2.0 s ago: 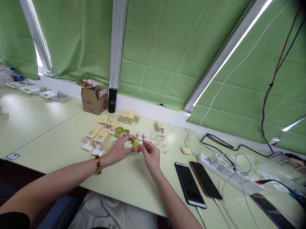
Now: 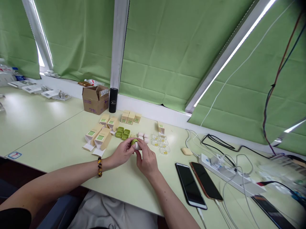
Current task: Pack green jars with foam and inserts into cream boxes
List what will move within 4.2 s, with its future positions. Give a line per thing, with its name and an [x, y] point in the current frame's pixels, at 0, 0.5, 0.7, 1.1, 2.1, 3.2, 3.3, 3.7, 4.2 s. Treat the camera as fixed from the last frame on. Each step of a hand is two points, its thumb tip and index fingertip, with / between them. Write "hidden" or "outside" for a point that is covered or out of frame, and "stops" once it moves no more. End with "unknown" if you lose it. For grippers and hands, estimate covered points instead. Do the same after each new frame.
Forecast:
green jar: [134, 142] [133, 142] [134, 143] [136, 143] [135, 145] [131, 136] stops
clear plastic jar cover: [164, 150] [164, 150] [164, 150] [164, 150] [164, 150] [142, 151] [141, 148] [143, 143] [143, 140]
left hand: [137, 144]/[139, 139] [139, 146]/[140, 144] [139, 146]/[138, 146] [138, 143]/[136, 148] [136, 149]/[139, 140] [134, 140]/[132, 133] stops
right hand: [138, 150]/[136, 140] [137, 151]/[137, 140] [137, 150]/[137, 139] [137, 149]/[138, 139] [141, 146]/[143, 140] [143, 146]/[147, 152] [143, 144]/[145, 149] [147, 141]/[146, 144] [145, 146]/[145, 145]

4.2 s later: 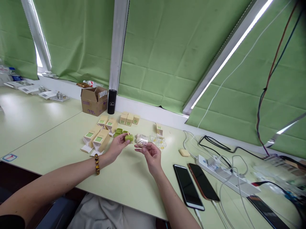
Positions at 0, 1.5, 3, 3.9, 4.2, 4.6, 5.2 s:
green jar: [129, 138] [132, 138] [135, 143] [137, 147] [134, 148] stops
clear plastic jar cover: [142, 142] [138, 145] [135, 148] [136, 151] [134, 152] [133, 153] [133, 155]
left hand: [132, 140]/[130, 135] [131, 140]/[132, 133] [135, 147]/[136, 137] [132, 146]/[133, 141] [132, 151]/[131, 145] [131, 151]/[132, 148] [127, 150]/[132, 145]
right hand: [143, 148]/[143, 146] [136, 149]/[142, 140] [137, 149]/[139, 141] [134, 151]/[137, 143] [134, 152]/[136, 148] [132, 153]/[137, 151] [132, 157]/[136, 149]

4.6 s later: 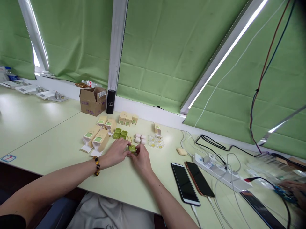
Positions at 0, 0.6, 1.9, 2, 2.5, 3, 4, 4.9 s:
cream box with green label: [157, 128] [157, 128] [157, 128] [157, 128] [157, 128] [157, 128] [157, 127] [130, 130]
left hand: [130, 150]/[131, 147] [127, 149]/[131, 144] [133, 149]/[135, 138] [132, 147]/[135, 138] [131, 146]/[131, 137] [132, 156]/[131, 148] [134, 158]/[129, 149] [129, 139]/[126, 131]
right hand: [131, 153]/[136, 150] [131, 157]/[135, 149] [138, 147]/[134, 143] [139, 147]/[135, 144] [137, 148]/[140, 142] [132, 159]/[132, 143] [158, 130]/[158, 130] [137, 152]/[136, 141]

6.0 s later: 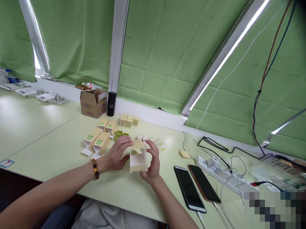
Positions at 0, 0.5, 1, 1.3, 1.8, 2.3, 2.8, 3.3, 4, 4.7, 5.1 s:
cream box with green label: [138, 156] [135, 142] [136, 142] [136, 142] [136, 144] [138, 145] [136, 144] [135, 142] stops
left hand: [129, 155]/[133, 145] [130, 146]/[130, 136] [132, 149]/[134, 139] [132, 147]/[135, 140] [133, 148]/[136, 142] [135, 160]/[137, 138] [133, 152]/[135, 139] [131, 148]/[132, 141] [132, 151]/[132, 142] [132, 152]/[132, 144] [132, 151]/[132, 145]
right hand: [142, 159]/[145, 150] [140, 155]/[139, 144] [141, 151]/[140, 142] [140, 151]/[139, 142] [140, 150]/[140, 143] [142, 148]/[141, 142] [139, 151]/[139, 142] [136, 154]/[137, 143] [137, 154]/[137, 144] [138, 154]/[136, 146] [138, 153]/[136, 147]

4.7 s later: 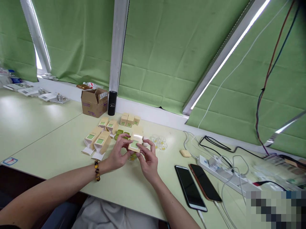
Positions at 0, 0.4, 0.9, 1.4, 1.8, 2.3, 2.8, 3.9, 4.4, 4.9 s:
green jar: [134, 156] [134, 156] [134, 156] [134, 156] [134, 156] [143, 150] [147, 145] [140, 148] [138, 151] [133, 154]
clear plastic jar cover: hidden hidden [133, 158] [133, 158] [133, 158] [143, 155] hidden hidden hidden hidden
cream box with green label: [136, 140] [136, 140] [138, 133] [131, 134] [129, 134] [135, 147] [133, 149] [134, 154] stops
left hand: [133, 150]/[132, 142] [132, 150]/[132, 144] [133, 149]/[134, 137] [129, 140]/[128, 134] [128, 139]/[125, 132] [131, 151]/[130, 141] [131, 147]/[130, 140] [129, 150]/[135, 141] stops
right hand: [139, 152]/[137, 145] [139, 152]/[137, 145] [137, 154]/[136, 142] [131, 164]/[125, 157] [137, 156]/[136, 146] [145, 155]/[144, 144] [146, 148]/[149, 141] [140, 152]/[141, 145] [139, 156]/[139, 150] [139, 152]/[134, 153]

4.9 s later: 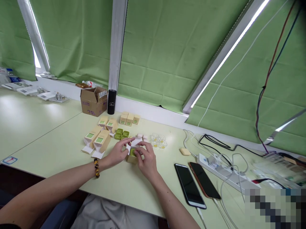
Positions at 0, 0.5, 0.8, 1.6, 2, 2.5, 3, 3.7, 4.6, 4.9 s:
left hand: [127, 151]/[136, 139] [127, 151]/[136, 139] [128, 147]/[134, 138] [131, 148]/[130, 140] [130, 149]/[132, 146] [128, 148]/[131, 148] [128, 151]/[130, 152] [127, 154]/[127, 156] [125, 146]/[128, 147] [124, 146]/[128, 146]
right hand: [138, 151]/[134, 152] [137, 151]/[134, 152] [144, 146]/[142, 144] [138, 149]/[142, 144] [137, 150]/[139, 144] [140, 152]/[138, 150] [138, 154]/[137, 154] [138, 155]/[136, 158] [140, 156]/[141, 150] [144, 151]/[145, 148]

